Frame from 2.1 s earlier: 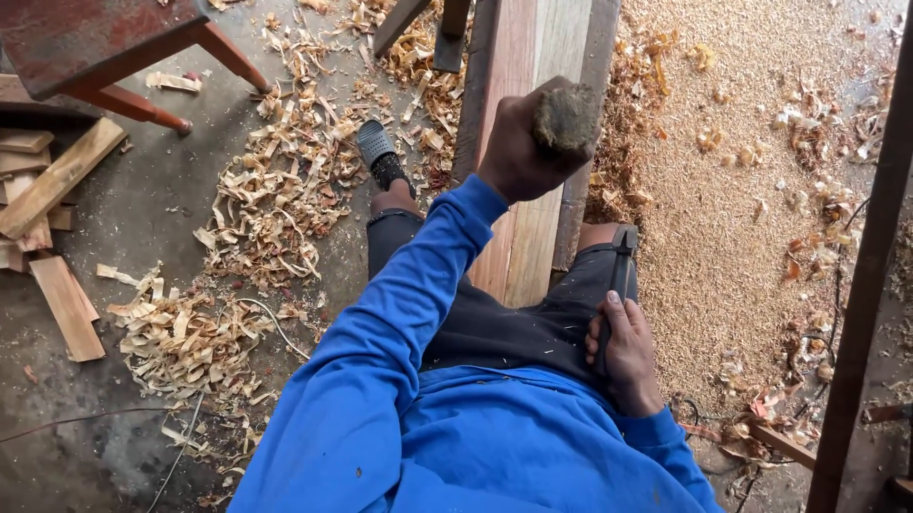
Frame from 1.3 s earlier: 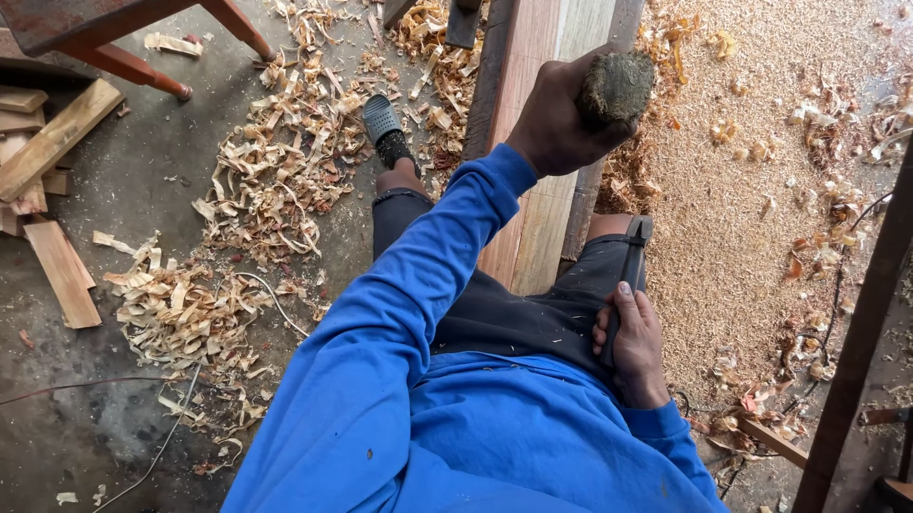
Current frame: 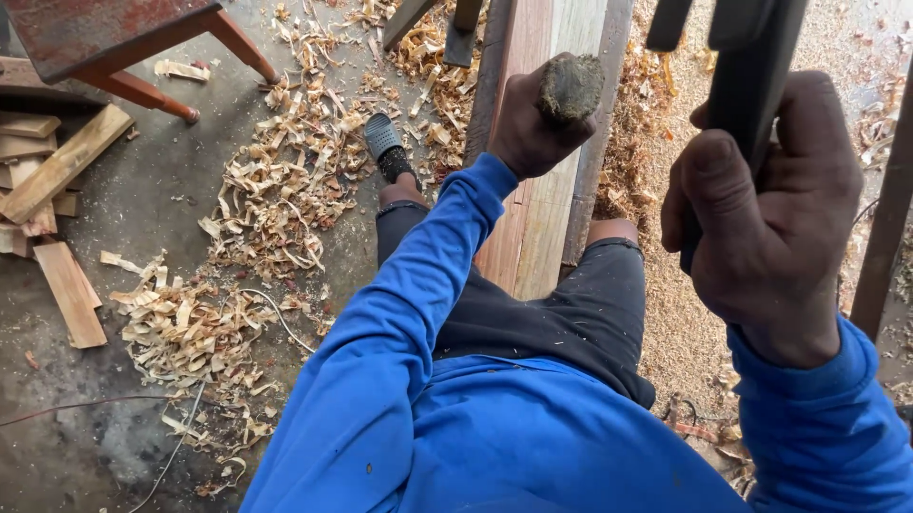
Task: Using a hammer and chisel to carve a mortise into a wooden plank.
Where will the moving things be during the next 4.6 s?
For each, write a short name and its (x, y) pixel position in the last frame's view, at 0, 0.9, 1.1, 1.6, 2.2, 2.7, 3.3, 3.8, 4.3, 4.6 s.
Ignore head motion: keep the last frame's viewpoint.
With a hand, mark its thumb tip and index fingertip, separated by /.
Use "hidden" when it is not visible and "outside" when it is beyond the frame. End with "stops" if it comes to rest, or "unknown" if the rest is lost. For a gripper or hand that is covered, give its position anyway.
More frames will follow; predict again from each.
claw hammer: (742, 93) (613, 123) (834, 84) (688, 228) (670, 260) (665, 255) (802, 307) (729, 293) (680, 283) (649, 316)
wide chisel with wooden handle: (565, 94) (549, 115) (572, 93) (622, 82) (594, 128) (605, 144) (606, 131) (600, 137) (624, 55) (577, 119)
left hand: (596, 115)/(589, 81) (591, 131)/(572, 78) (606, 122)/(593, 70) (644, 124)/(644, 62) (624, 156)/(618, 103) (626, 177)/(629, 115) (626, 162)/(620, 91) (623, 165)/(615, 92) (657, 116)/(647, 70) (618, 138)/(607, 119)
right hand: (708, 144)/(717, 135) (603, 190)/(646, 166) (744, 165)/(799, 106) (666, 276)/(675, 289) (655, 300)/(652, 309) (652, 289)/(648, 294) (753, 282)/(774, 250) (795, 256)/(757, 298) (662, 317)/(654, 328) (639, 330)/(628, 343)

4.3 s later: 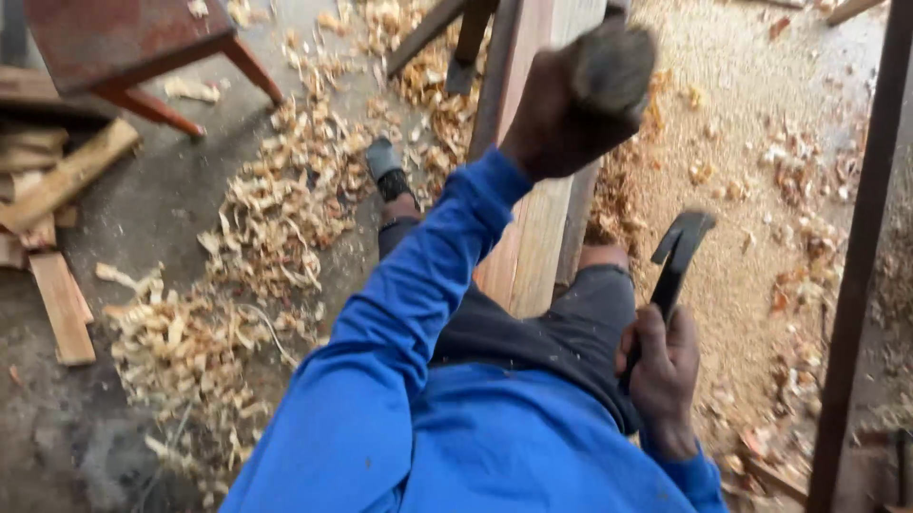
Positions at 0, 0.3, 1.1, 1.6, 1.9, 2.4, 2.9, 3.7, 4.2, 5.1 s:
claw hammer: (666, 289) (639, 325) (623, 309) (616, 299) (612, 295) (685, 241) (653, 194) (644, 329) (650, 312) (730, 369)
wide chisel with wooden handle: (608, 77) (559, 136) (576, 169) (588, 170) (585, 175) (591, 153) (585, 161) (663, 87) (605, 80) (605, 80)
narrow chisel with wooden handle: hidden hidden hidden hidden hidden hidden hidden hidden (607, 161) (567, 152)
left hand: (638, 129)/(628, 89) (605, 151)/(594, 135) (612, 189)/(605, 160) (613, 194)/(608, 156) (609, 198)/(606, 150) (608, 179)/(603, 121) (616, 181)/(612, 126) (651, 165)/(664, 157) (628, 143)/(640, 140) (574, 140)/(588, 151)
right hand: (651, 321)/(643, 333) (630, 338)/(620, 351) (616, 322)/(605, 337) (611, 317)/(601, 331) (606, 313)/(597, 329) (682, 270)/(666, 271) (640, 232)/(670, 240) (642, 332)/(622, 343) (646, 316)/(628, 329) (725, 388)/(690, 380)

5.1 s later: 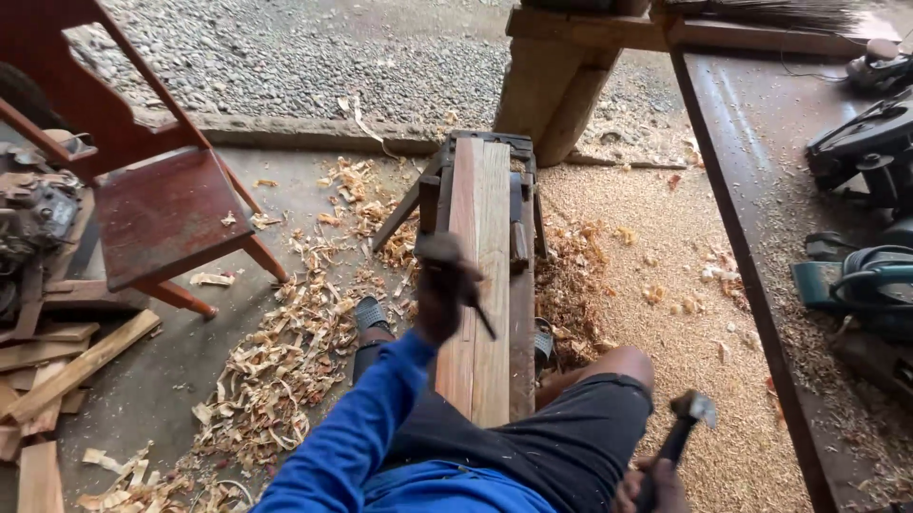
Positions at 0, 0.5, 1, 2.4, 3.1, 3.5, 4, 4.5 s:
claw hammer: (673, 445) (865, 398) (733, 238) (518, 221) (511, 129) (506, 191) (512, 163) (522, 141)
narrow chisel with wooden handle: (456, 278) (305, 242) (297, 128) (454, 212) (468, 217) (465, 231) (469, 227) (473, 230)
left hand: (459, 269)/(472, 275) (277, 195)/(293, 184) (277, 67)/(279, 85) (475, 208)/(475, 209) (487, 217)/(485, 218) (489, 223)/(486, 226) stops
right hand: (673, 465)/(644, 463) (894, 347)/(849, 333) (714, 270)/(693, 250) (502, 234)/(509, 226) (505, 152)/(512, 153) (502, 207)/(528, 210) (514, 180)/(534, 184) (518, 155)/(539, 163)

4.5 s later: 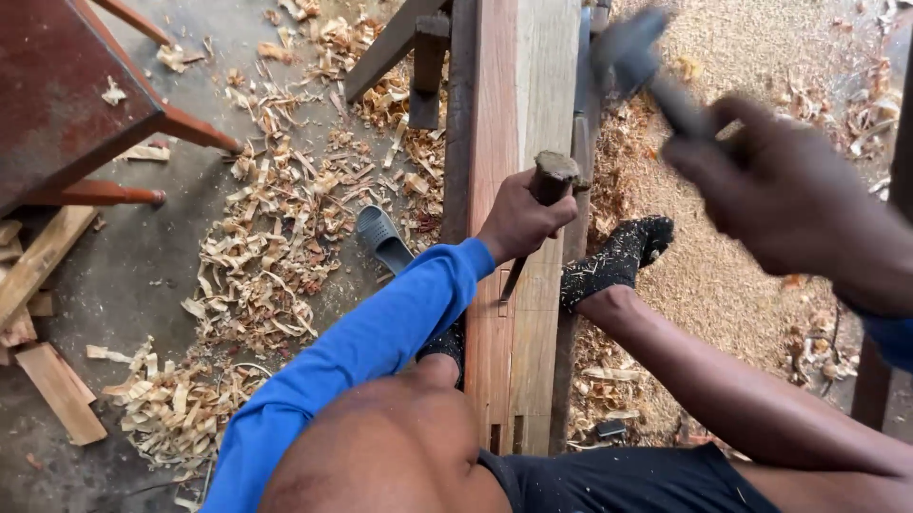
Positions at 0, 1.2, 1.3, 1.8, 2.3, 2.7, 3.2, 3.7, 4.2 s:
claw hammer: (678, 111) (593, 170) (598, 183) (682, 242) (672, 258) (682, 240) (629, 232) (627, 236) (617, 223)
narrow chisel with wooden handle: (536, 214) (532, 213) (531, 226) (540, 240) (543, 232) (551, 232) (547, 256) (537, 253) (532, 241)
left hand: (574, 202)/(568, 205) (565, 194)/(556, 197) (569, 219)/(562, 218) (589, 255)/(563, 256) (589, 241)/(574, 244) (595, 241)/(578, 237) (603, 247)/(586, 235) (589, 235)/(577, 218) (576, 211)/(565, 220)
right hand: (667, 153)/(695, 159) (585, 194)/(614, 207) (591, 208)/(630, 224) (680, 257)/(661, 275) (669, 268)/(652, 283) (679, 258)/(659, 268) (627, 279)/(665, 255) (632, 274)/(663, 268) (616, 256)/(640, 252)

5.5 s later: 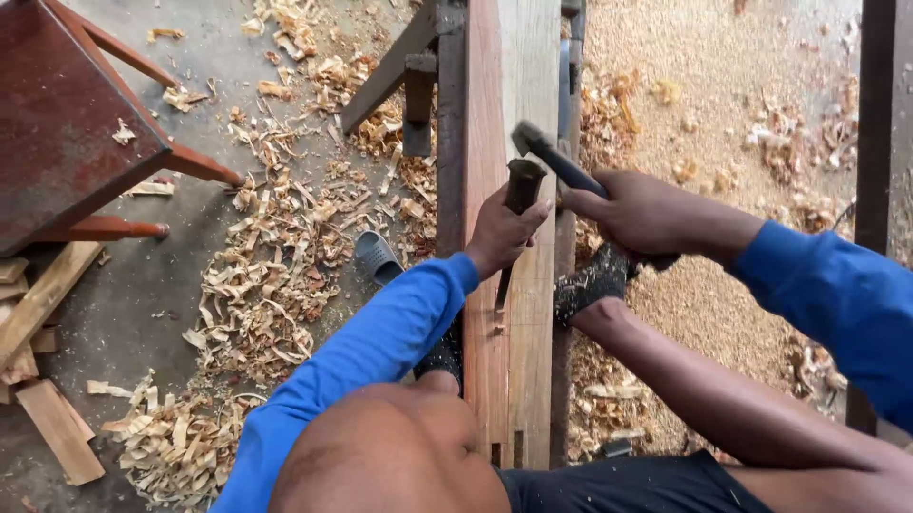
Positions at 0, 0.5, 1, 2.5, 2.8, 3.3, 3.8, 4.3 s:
claw hammer: (575, 177) (562, 174) (563, 173) (684, 326) (672, 326) (671, 319) (660, 312) (653, 326)
narrow chisel with wooden handle: (516, 221) (513, 226) (515, 229) (465, 287) (472, 343) (540, 189) (519, 217) (520, 238)
left hand: (553, 199)/(541, 203) (545, 201)/(534, 208) (546, 205)/(534, 213) (505, 340)/(495, 295) (495, 380)/(512, 371) (587, 167)/(571, 171) (561, 203)/(545, 203) (562, 222)/(545, 219)
right hand: (575, 172)/(593, 180) (559, 190)/(584, 193) (568, 192)/(601, 199) (663, 341)/(658, 347) (660, 344)/(641, 323) (652, 331)/(636, 322) (643, 331)/(638, 340) (637, 346)/(631, 350)

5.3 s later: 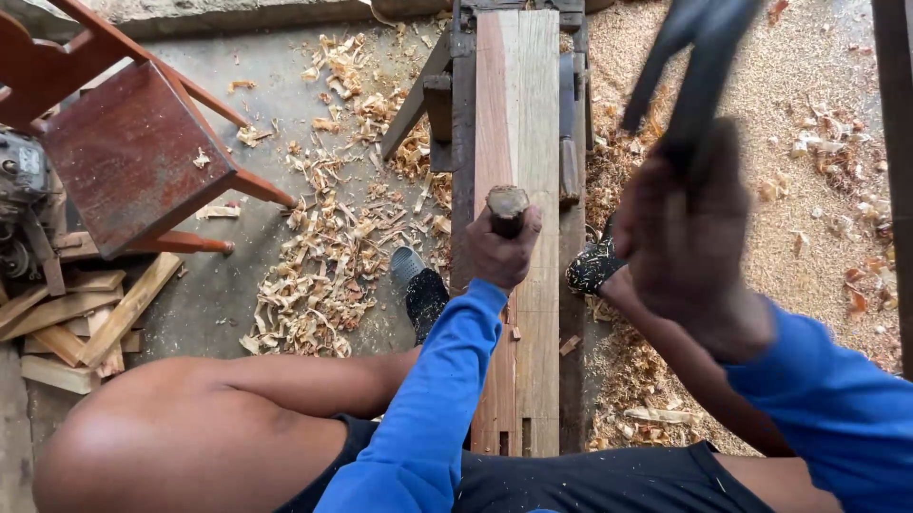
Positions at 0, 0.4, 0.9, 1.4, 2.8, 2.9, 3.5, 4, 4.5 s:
claw hammer: (699, 93) (736, 53) (694, 17) (684, 15) (605, 210) (630, 242) (626, 298) (596, 360) (563, 433)
narrow chisel with wooden handle: (506, 225) (512, 216) (520, 190) (509, 194) (530, 329) (546, 373) (526, 353) (509, 347) (516, 345)
left hand: (538, 209)/(524, 203) (542, 203)/(532, 198) (546, 178)/(533, 184) (534, 185)/(524, 189) (563, 325)/(548, 335) (578, 387)/(571, 372) (549, 393)/(547, 362) (497, 390)/(522, 374) (513, 382)/(533, 370)
right hand: (626, 187)/(631, 185) (671, 107)/(671, 123) (634, 8)/(641, 47) (624, 19)/(623, 41) (598, 243)/(613, 260) (620, 263)/(623, 281) (616, 314)/(611, 325) (583, 392)/(605, 370) (563, 458)/(582, 430)

